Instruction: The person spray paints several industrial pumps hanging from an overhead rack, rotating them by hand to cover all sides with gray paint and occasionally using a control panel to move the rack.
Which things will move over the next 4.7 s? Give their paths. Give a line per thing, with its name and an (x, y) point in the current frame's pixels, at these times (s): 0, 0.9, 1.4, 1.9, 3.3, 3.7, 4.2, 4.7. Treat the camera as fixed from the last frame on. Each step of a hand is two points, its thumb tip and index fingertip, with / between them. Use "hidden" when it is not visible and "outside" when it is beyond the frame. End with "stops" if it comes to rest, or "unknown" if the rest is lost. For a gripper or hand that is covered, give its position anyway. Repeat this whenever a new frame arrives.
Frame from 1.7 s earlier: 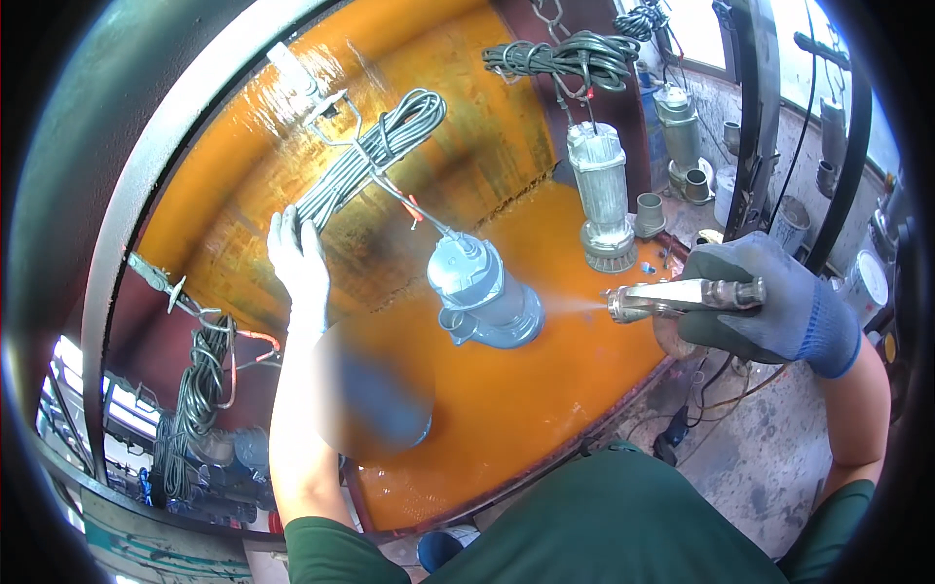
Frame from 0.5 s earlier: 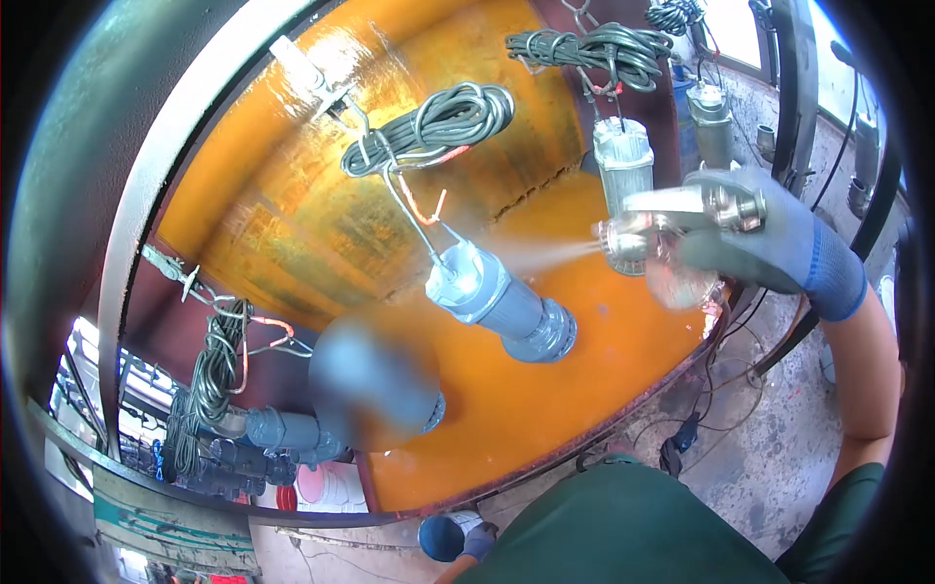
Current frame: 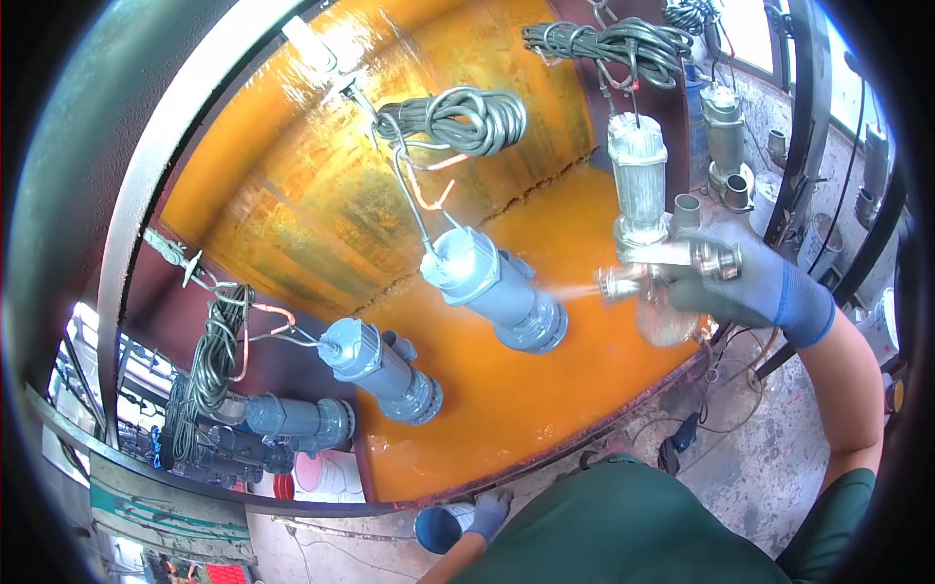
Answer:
metal paint spray gun: (665, 269) (639, 266) (630, 213) (565, 228) (652, 220) (678, 252) (683, 282) (639, 278)
blue-gray pump with coiled cable: (494, 289) (481, 319) (441, 310) (413, 319) (485, 273) (486, 282) (488, 291) (462, 311)
left hand: (507, 491)/(507, 492) (408, 165)/(430, 132) (319, 172)/(380, 148) (322, 188)/(376, 167) (330, 187)/(336, 181) (333, 186)/(336, 180) (313, 180)/(296, 159) (373, 192)/(394, 152)
right hand: (668, 296)/(652, 269) (647, 284)/(640, 253) (639, 255)/(642, 241) (570, 276)/(590, 262) (651, 262)/(652, 242) (673, 278)/(667, 259) (677, 315)/(675, 293) (640, 299)/(644, 281)

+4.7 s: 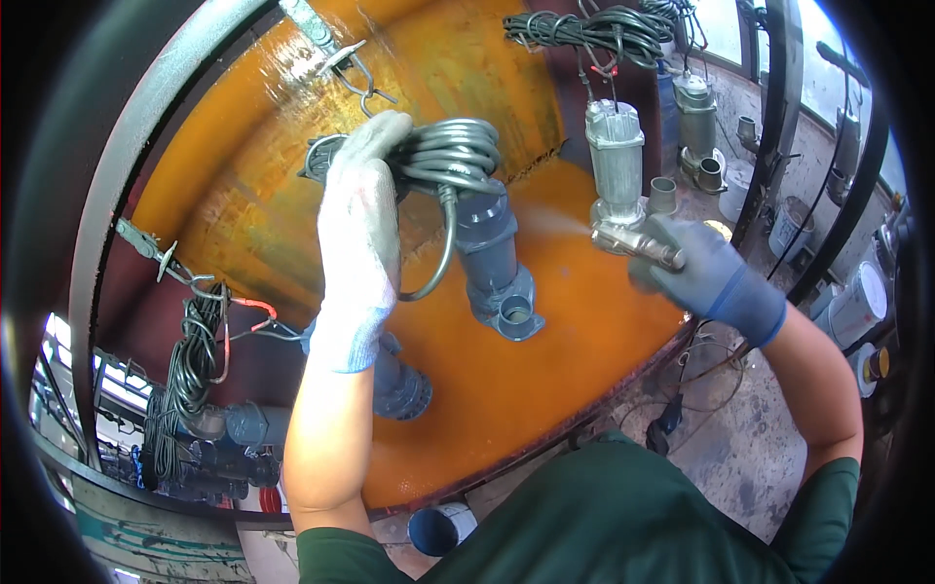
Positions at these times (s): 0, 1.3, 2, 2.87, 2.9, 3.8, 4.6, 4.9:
metal paint spray gun: (636, 244) (618, 126) (661, 155) (699, 432) (698, 432) (670, 337) (623, 321) (600, 363)
blue-gray pump with coiled cable: (489, 260) (497, 251) (491, 247) (474, 250) (471, 251) (458, 276) (468, 270) (462, 277)
left hand: (374, 157)/(394, 119) (316, 230)/(333, 200) (332, 230)/(338, 198) (269, 250)/(267, 216) (260, 260)/(267, 232) (345, 248)/(325, 202) (353, 249)/(340, 199) (361, 251)/(349, 201)
right hand: (639, 264)/(640, 247) (638, 160)/(636, 146) (665, 192)/(658, 174) (692, 435)/(692, 434) (693, 437)/(693, 438) (669, 375)/(666, 341) (636, 359)/(646, 327) (610, 392)/(615, 370)

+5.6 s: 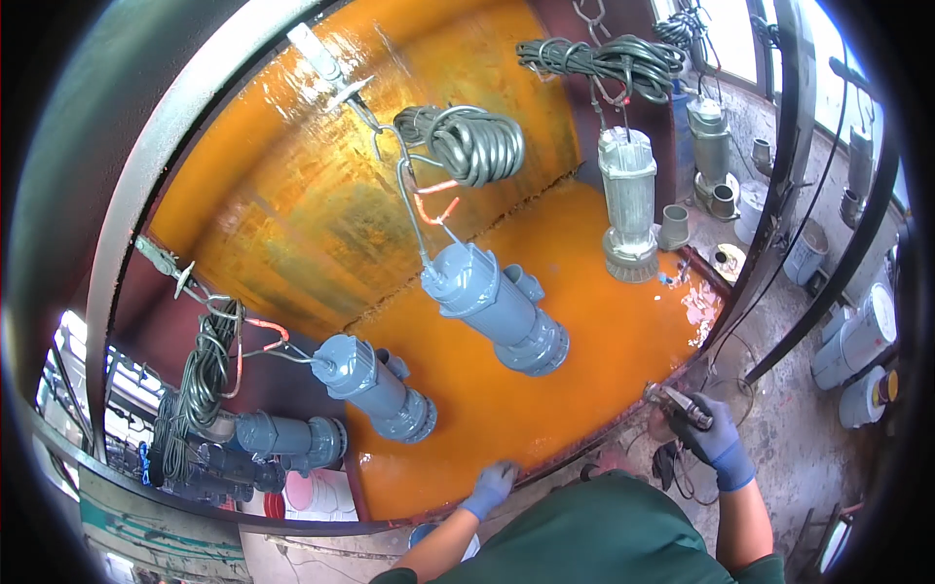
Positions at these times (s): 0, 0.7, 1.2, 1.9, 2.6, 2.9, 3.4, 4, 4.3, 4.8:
metal paint spray gun: (676, 406) (650, 433) (706, 476) (680, 494) (689, 449) (716, 404) (680, 438) (707, 427) (695, 416) (658, 458)
blue-gray pump with coiled cable: (494, 307) (494, 307) (494, 307) (494, 307) (494, 307) (501, 293) (494, 288) (490, 290) (487, 292) (509, 293)
left hand: (513, 471)/(516, 472) (514, 534)/(513, 534) (508, 558)/(499, 551) (482, 560)/(481, 555) (376, 326)/(338, 281) (306, 246)/(295, 224) (296, 246)/(288, 208) (294, 250)/(285, 212) (293, 250)/(286, 213) (388, 364)/(375, 332)
right hand: (675, 421)/(680, 407) (659, 450)/(659, 435) (705, 496)/(707, 483) (668, 505)/(675, 497) (677, 459)/(681, 447) (707, 418)/(710, 408) (680, 453)/(684, 438) (706, 443)/(712, 430) (692, 434)/(699, 419) (658, 472)/(663, 464)

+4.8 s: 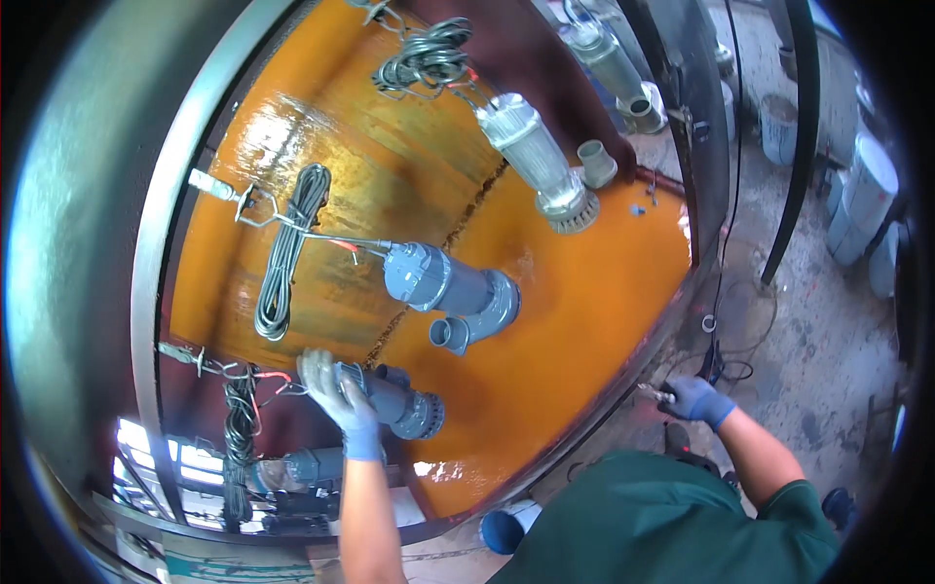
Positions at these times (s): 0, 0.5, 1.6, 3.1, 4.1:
metal paint spray gun: (656, 394) (746, 452) hidden hidden hidden
left hand: (348, 377)/(331, 356) (474, 547)/(475, 544) outside (435, 564)/(431, 562) (587, 571)/(590, 568)
right hand: (659, 408)/(666, 398) (744, 468)/(753, 459) (529, 461)/(519, 431) (500, 485)/(492, 462) (501, 493)/(491, 477)

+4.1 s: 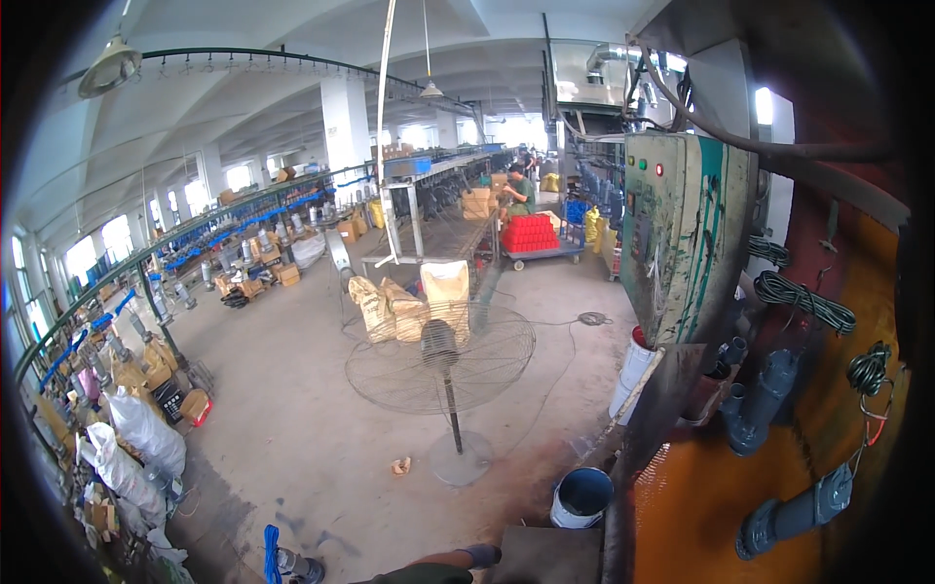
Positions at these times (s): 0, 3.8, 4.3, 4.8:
right hand: (646, 578)/(663, 569) outside outside outside

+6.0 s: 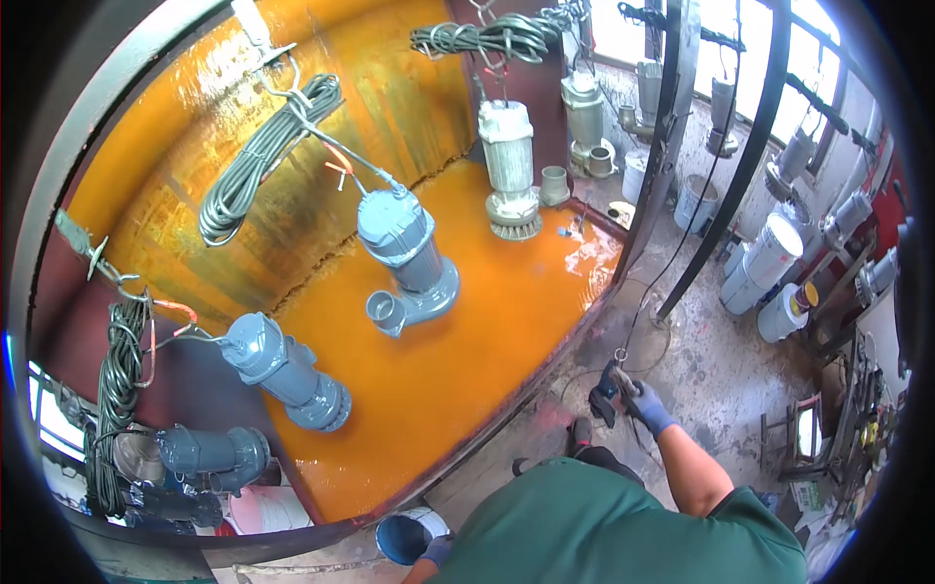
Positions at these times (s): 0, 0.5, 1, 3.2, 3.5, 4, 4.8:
metal paint spray gun: (624, 384) (568, 269) (544, 266) (649, 396) (629, 324) (595, 272) (589, 271)
silver pump with coiled cable: (508, 166) (508, 166) (508, 166) hidden (503, 191) (484, 193) (487, 185)
left hand: (460, 540)/(461, 539) (474, 525)/(472, 519) (489, 537)/(482, 530) unknown
right hand: (618, 398)/(620, 392) (562, 276)/(565, 281) (541, 268)/(543, 277) (644, 416)/(646, 412) (630, 337)/(635, 330) (597, 286)/(605, 279) (591, 282)/(599, 279)

